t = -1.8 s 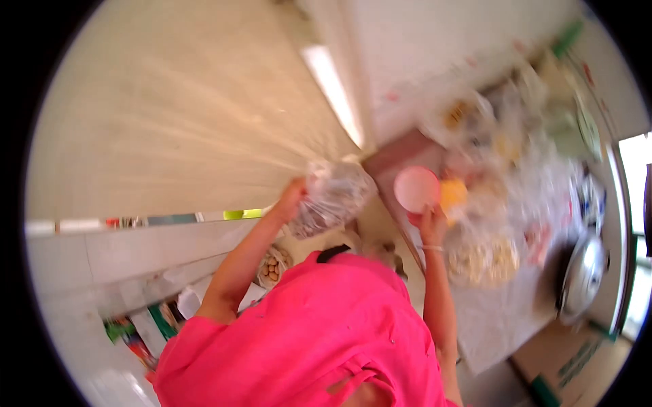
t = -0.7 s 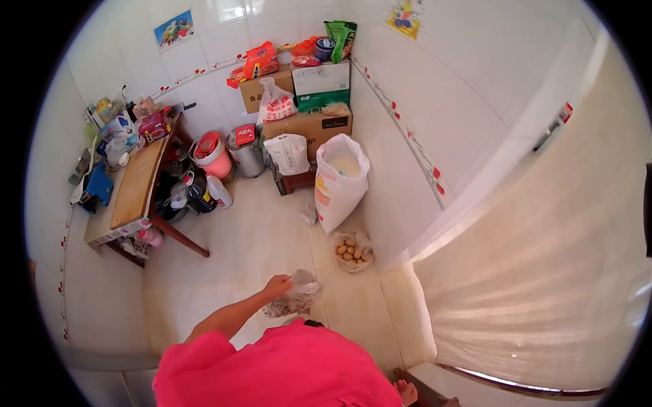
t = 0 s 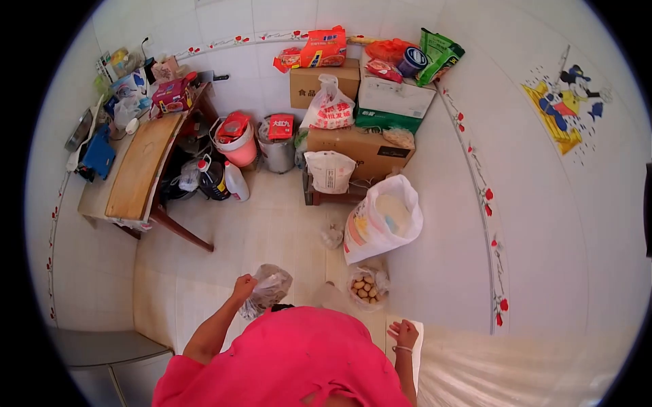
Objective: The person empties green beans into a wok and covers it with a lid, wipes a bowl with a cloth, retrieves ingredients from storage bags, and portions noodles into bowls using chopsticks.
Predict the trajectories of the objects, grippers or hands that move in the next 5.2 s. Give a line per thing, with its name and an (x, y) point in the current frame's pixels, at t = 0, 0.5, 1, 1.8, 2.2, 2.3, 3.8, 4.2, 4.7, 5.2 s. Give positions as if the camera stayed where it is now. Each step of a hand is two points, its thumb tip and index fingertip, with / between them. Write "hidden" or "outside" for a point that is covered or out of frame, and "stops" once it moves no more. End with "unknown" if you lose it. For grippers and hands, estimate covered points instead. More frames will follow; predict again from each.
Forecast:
clear plastic bag of dried food: (266, 290) (240, 246) (222, 154) (155, 129) (184, 80) (184, 80) hidden hidden hidden hidden
red-orange plastic bag: (388, 51) (388, 51) (388, 51) (388, 51) (388, 51) (388, 51) (391, 47) (395, 41) (386, 38) (384, 35)
left hand: (256, 283)/(255, 287) (228, 245)/(228, 251) (219, 169)/(216, 176) (145, 130)/(141, 134) (222, 75)/(226, 68) (238, 62)/(242, 56) (392, 40)/(393, 39) (382, 30)/(387, 27) (378, 28)/(379, 26) (368, 25)/(369, 23)
right hand: (403, 323)/(402, 319) (392, 181)/(391, 179) (337, 115)/(340, 115) (318, 96)/(319, 97) (338, 88)/(339, 89) (344, 79)/(344, 80) (410, 39)/(409, 38) (424, 37)/(427, 39) (390, 36)/(392, 37) (396, 40)/(400, 41)

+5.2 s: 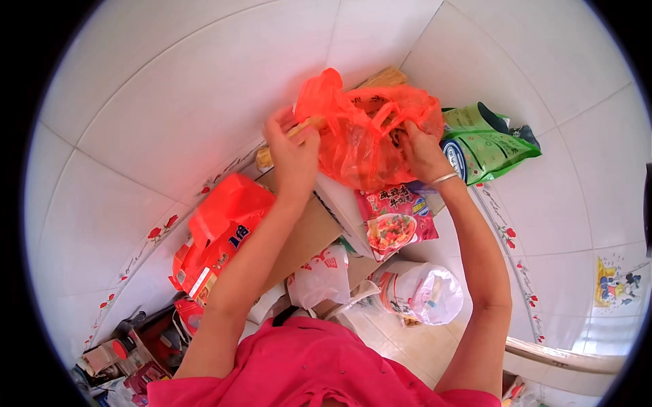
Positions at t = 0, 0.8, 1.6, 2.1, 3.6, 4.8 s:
red-orange plastic bag: (365, 134) (362, 138) (359, 137) (369, 135) (377, 128) (367, 143)
left hand: (308, 127)/(306, 116) (324, 181)/(336, 147) (312, 178)/(320, 134) (337, 156)/(339, 125) (351, 84)/(360, 67) (414, 109)/(414, 106)
right hand: (400, 140)/(404, 130) (372, 157)/(380, 125) (364, 158)/(359, 139) (389, 122)/(387, 101) (431, 84)/(431, 80) (374, 153)/(370, 133)

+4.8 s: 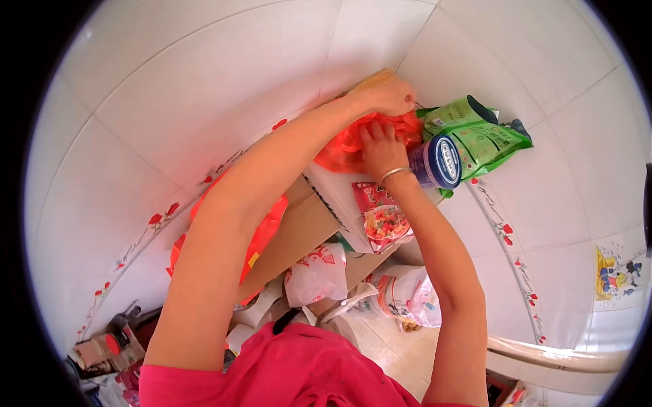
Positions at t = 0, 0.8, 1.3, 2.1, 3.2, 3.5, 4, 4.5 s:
clear plastic bag of dried food: hidden outside outside outside outside outside (531, 383) (560, 333)
red-orange plastic bag: (365, 140) (367, 116) (367, 116) (367, 116) (367, 116) (367, 116) (367, 116) hidden
cream door curtain: hidden hidden hidden hidden (554, 326) (554, 326) (580, 315) (608, 293)
left hand: (408, 105)/(409, 102) (247, 353)/(243, 344) outside outside outside (529, 399)/(533, 397) (546, 332)/(546, 328) (590, 284)/(587, 278)
right hand: (371, 147)/(367, 128) (366, 273)/(348, 256) (319, 383)/(307, 373) outside outside outside (532, 387)/(533, 385) (562, 337)/(562, 335)

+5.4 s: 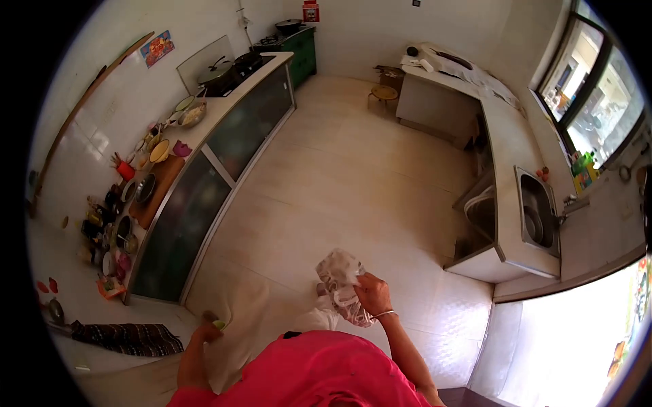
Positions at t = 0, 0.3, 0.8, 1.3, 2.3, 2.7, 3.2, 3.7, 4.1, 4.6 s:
clear plastic bag of dried food: (344, 286) (328, 209) (315, 131) (304, 92) (276, 52) (276, 54) stops
cream door curtain: (219, 341) (172, 259) stops
left hand: (218, 339)/(216, 335) (238, 281)/(237, 284) (254, 188)/(253, 190) (262, 184)/(262, 188) (249, 114)/(249, 117) (252, 94)/(251, 97) (265, 102)/(264, 106) (260, 103)/(260, 106) (259, 119)/(260, 122) (217, 116)/(216, 118)
right hand: (357, 285)/(358, 281) (341, 206)/(340, 202) (325, 120)/(323, 117) (309, 83)/(308, 82) (278, 43)/(279, 46) (276, 47)/(278, 48) (279, 52)/(281, 53) (260, 58)/(260, 60) (241, 76)/(239, 79) (203, 93)/(202, 94)

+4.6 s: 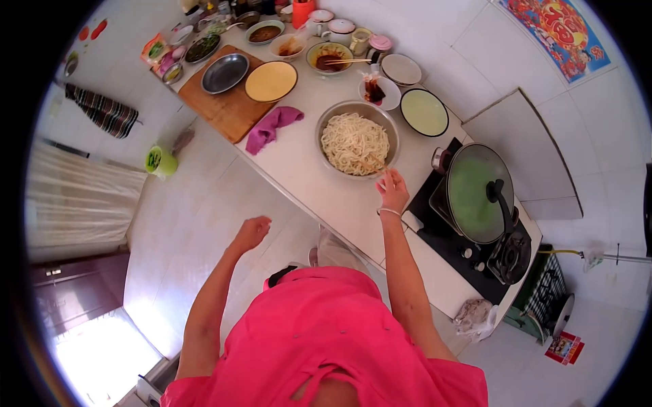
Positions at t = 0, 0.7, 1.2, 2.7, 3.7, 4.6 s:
pale green enamel bowl with dark rim: (424, 112) (424, 112) (427, 111) (315, 80) (269, 117) (278, 151)
pair of wooden chopsticks: (383, 170) (384, 163) (398, 169) (432, 144) (386, 170) (385, 129)
portion of noodles: hidden hidden hidden (369, 82) (347, 125) (347, 125)
left hand: (267, 225)/(269, 222) (413, 118)/(408, 119) (411, 113)/(412, 112) (285, 81)/(289, 76) (239, 123)/(246, 118) (250, 151)/(256, 148)
right hand: (386, 176)/(394, 171) (388, 153)/(386, 151) (414, 164)/(407, 163) (456, 139)/(440, 134) (396, 161)/(385, 159) (398, 119)/(391, 122)

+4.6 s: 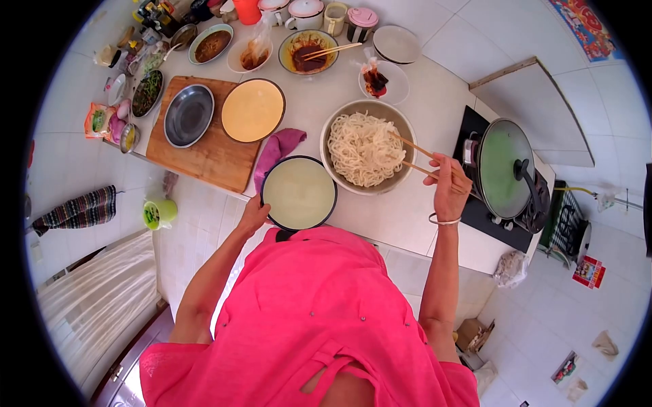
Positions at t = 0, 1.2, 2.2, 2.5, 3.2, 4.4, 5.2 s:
pair of wooden chopsticks: (428, 163) (438, 179) (422, 161) (430, 164) (415, 174) (487, 158) (311, 201)
portion of noodles: (371, 149) (380, 144) (366, 146) (366, 146) (363, 150) (410, 120) (298, 193)
right hand: (447, 160)/(436, 157) (466, 186)/(450, 177) (442, 161)/(430, 160) (450, 158)/(437, 158) (433, 171)/(419, 168) (517, 164)/(499, 154) (333, 194)/(328, 196)

